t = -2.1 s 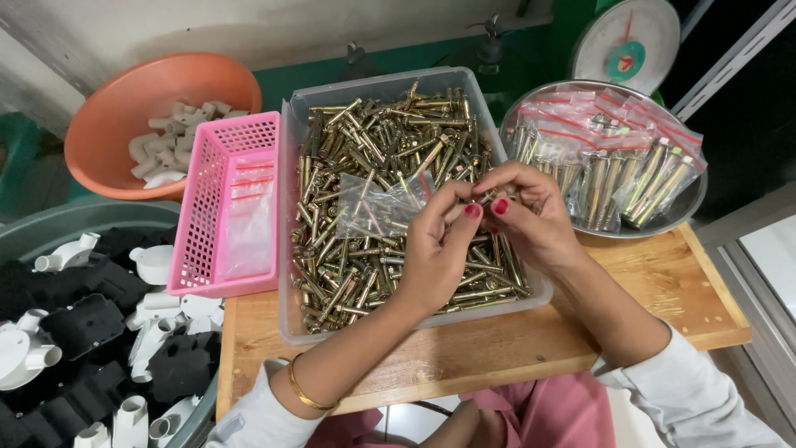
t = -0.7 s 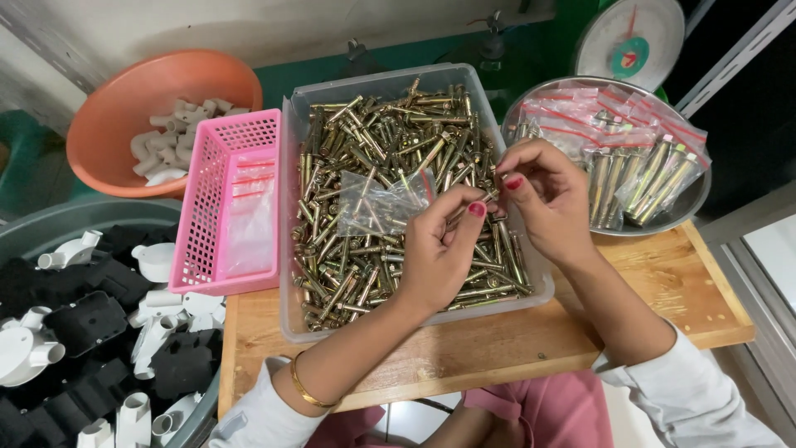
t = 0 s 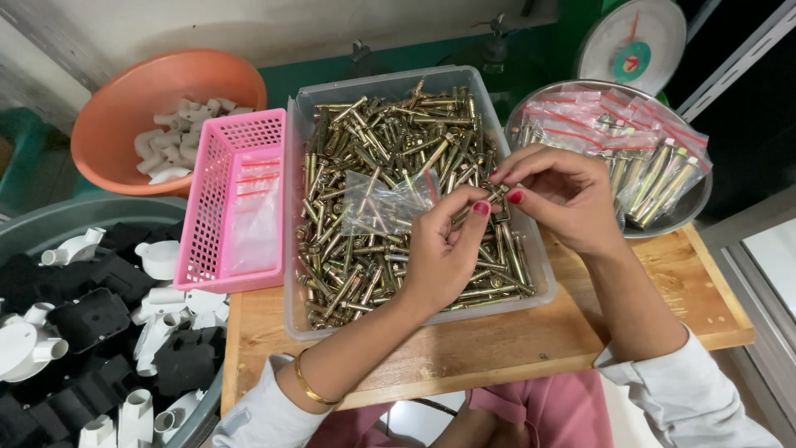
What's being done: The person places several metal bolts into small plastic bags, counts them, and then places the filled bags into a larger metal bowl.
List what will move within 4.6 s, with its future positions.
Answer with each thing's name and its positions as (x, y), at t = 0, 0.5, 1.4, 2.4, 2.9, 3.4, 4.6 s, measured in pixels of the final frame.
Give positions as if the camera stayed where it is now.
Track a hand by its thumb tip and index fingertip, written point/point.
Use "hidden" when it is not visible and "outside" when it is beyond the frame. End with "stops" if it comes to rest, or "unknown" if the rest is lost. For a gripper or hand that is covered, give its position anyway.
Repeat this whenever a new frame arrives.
gold metal anchor bolt: (474, 209) (473, 211) (471, 215) (463, 201) (471, 215) (458, 204) (461, 209)
small gold metal nut: (501, 192) (499, 194) (494, 202) (488, 191) (495, 204) (484, 196) (481, 208)
left hand: (487, 202)/(504, 208) (484, 204)/(503, 209) (479, 212)/(496, 228) (462, 196)/(477, 213) (475, 210)/(486, 225) (466, 201)/(478, 208) (472, 209)/(479, 202)
right hand: (503, 196)/(507, 184) (505, 195)/(505, 191) (492, 190)/(497, 207) (494, 191)/(485, 181) (505, 188)/(497, 214) (493, 197)/(485, 182) (483, 213)/(479, 204)

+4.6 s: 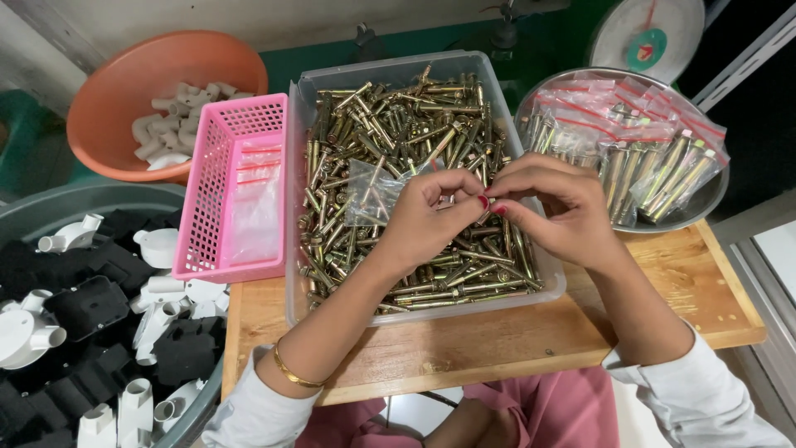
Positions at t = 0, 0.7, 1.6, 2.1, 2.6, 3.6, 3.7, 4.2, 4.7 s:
left hand: (482, 201)/(488, 194) (479, 197)/(489, 196) (475, 201)/(488, 200) (475, 202)/(488, 203) (478, 203)/(490, 205) (481, 204)/(486, 202) (481, 205)/(489, 213) (489, 215)/(496, 223) (480, 202)/(494, 215)
right hand: (493, 206)/(489, 197) (493, 205)/(493, 195) (496, 208)/(492, 196) (495, 208)/(493, 195) (491, 210)/(491, 199) (489, 210)/(487, 201) (490, 212)/(488, 202) (502, 209)/(503, 227) (495, 205)/(493, 194)

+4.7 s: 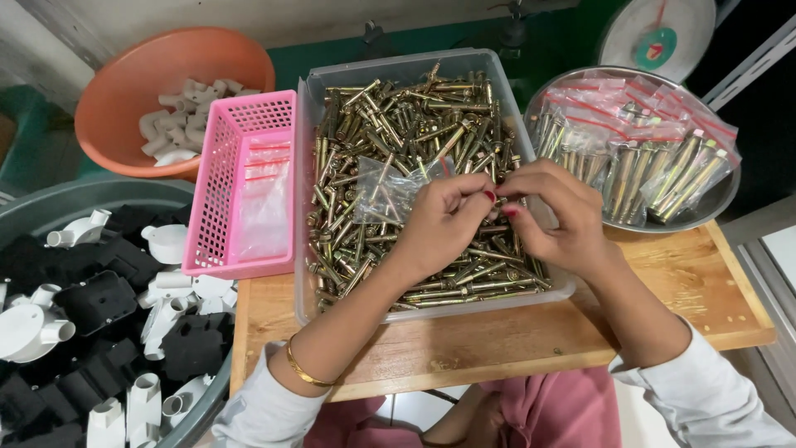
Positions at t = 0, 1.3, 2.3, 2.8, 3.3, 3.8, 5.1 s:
left hand: (488, 198)/(502, 212) (480, 195)/(493, 224) (479, 194)/(486, 229) (483, 194)/(493, 225) (480, 195)/(491, 226) (473, 190)/(482, 220) (480, 190)/(488, 223)

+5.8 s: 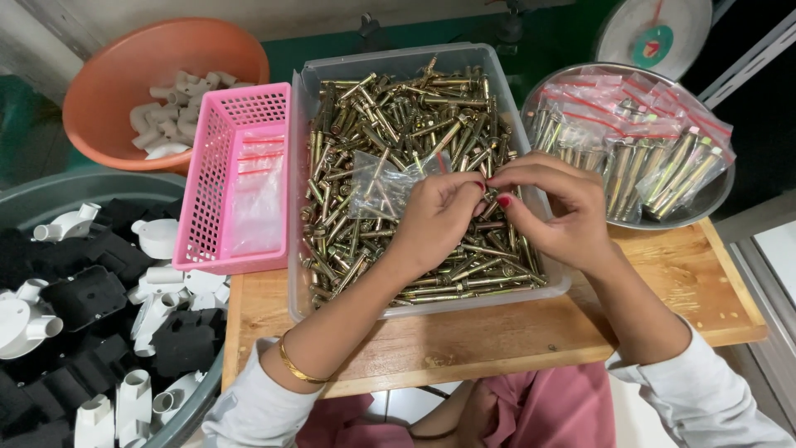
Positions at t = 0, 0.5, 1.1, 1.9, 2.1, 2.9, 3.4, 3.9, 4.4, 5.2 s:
small gold metal nut: (494, 194) (493, 194) (492, 194) (506, 208) (502, 202) (503, 205) (499, 204) (499, 203) (507, 202) (498, 206)
left hand: (473, 188)/(484, 220) (474, 188)/(481, 221) (475, 190)/(483, 223) (486, 209)/(505, 219) (484, 203)/(501, 218) (474, 205)/(490, 206) stops
right hand: (497, 194)/(493, 187) (495, 199)/(490, 188) (497, 195)/(491, 189) (524, 198)/(513, 224) (521, 203)/(495, 193) (515, 198)/(499, 202) (512, 210)/(498, 193) (505, 206)/(501, 199) (528, 189)/(508, 201) (505, 204)/(497, 201)

